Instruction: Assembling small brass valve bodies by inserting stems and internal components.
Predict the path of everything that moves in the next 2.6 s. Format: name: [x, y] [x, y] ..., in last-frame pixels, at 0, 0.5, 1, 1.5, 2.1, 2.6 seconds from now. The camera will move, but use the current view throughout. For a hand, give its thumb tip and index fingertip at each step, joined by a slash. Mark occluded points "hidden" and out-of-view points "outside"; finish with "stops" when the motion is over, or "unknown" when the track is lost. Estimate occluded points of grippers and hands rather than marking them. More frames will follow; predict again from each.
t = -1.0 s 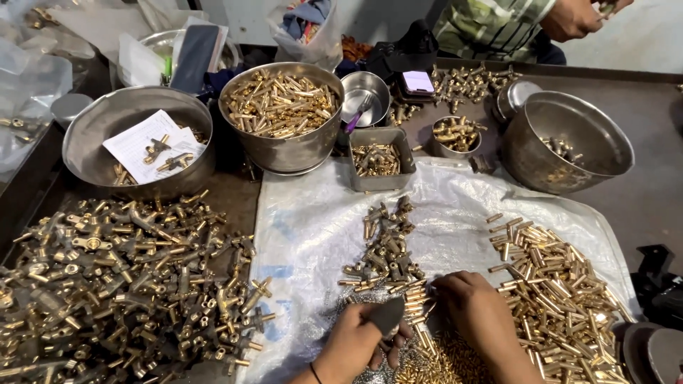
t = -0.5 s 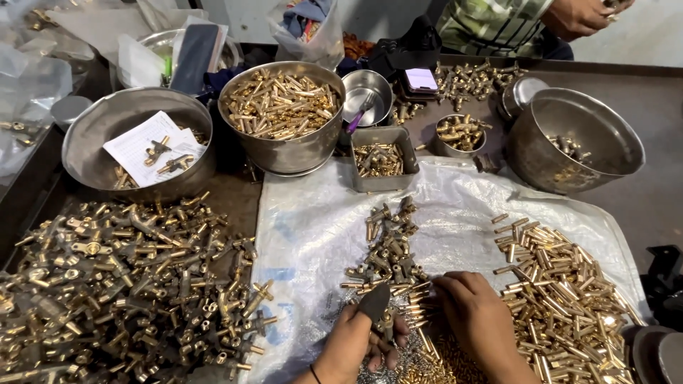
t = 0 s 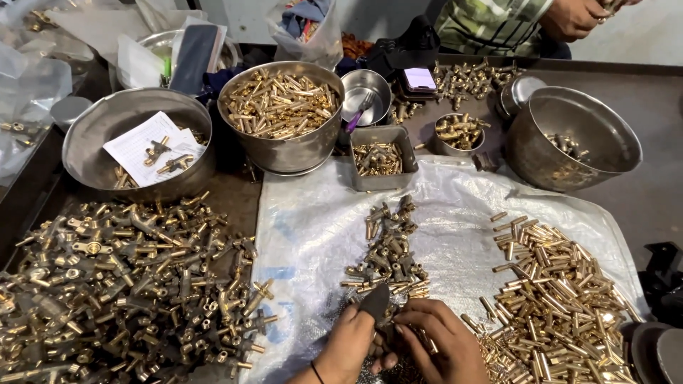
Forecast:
brass valve body: [388, 323] [386, 327] [409, 267] [399, 280] stops
brass valve body: hidden hidden hidden [354, 291] [386, 318] [399, 337]
left hand: [376, 294]/[393, 322] [380, 297]/[396, 324] [391, 318]/[399, 303] [375, 296]/[380, 282] [410, 338]/[411, 312] [393, 352]/[403, 320]
right hand: [403, 334]/[402, 321] [417, 301]/[420, 293] [428, 279]/[430, 268] [416, 316]/[404, 294] [426, 323]/[422, 304] [420, 347]/[413, 333]

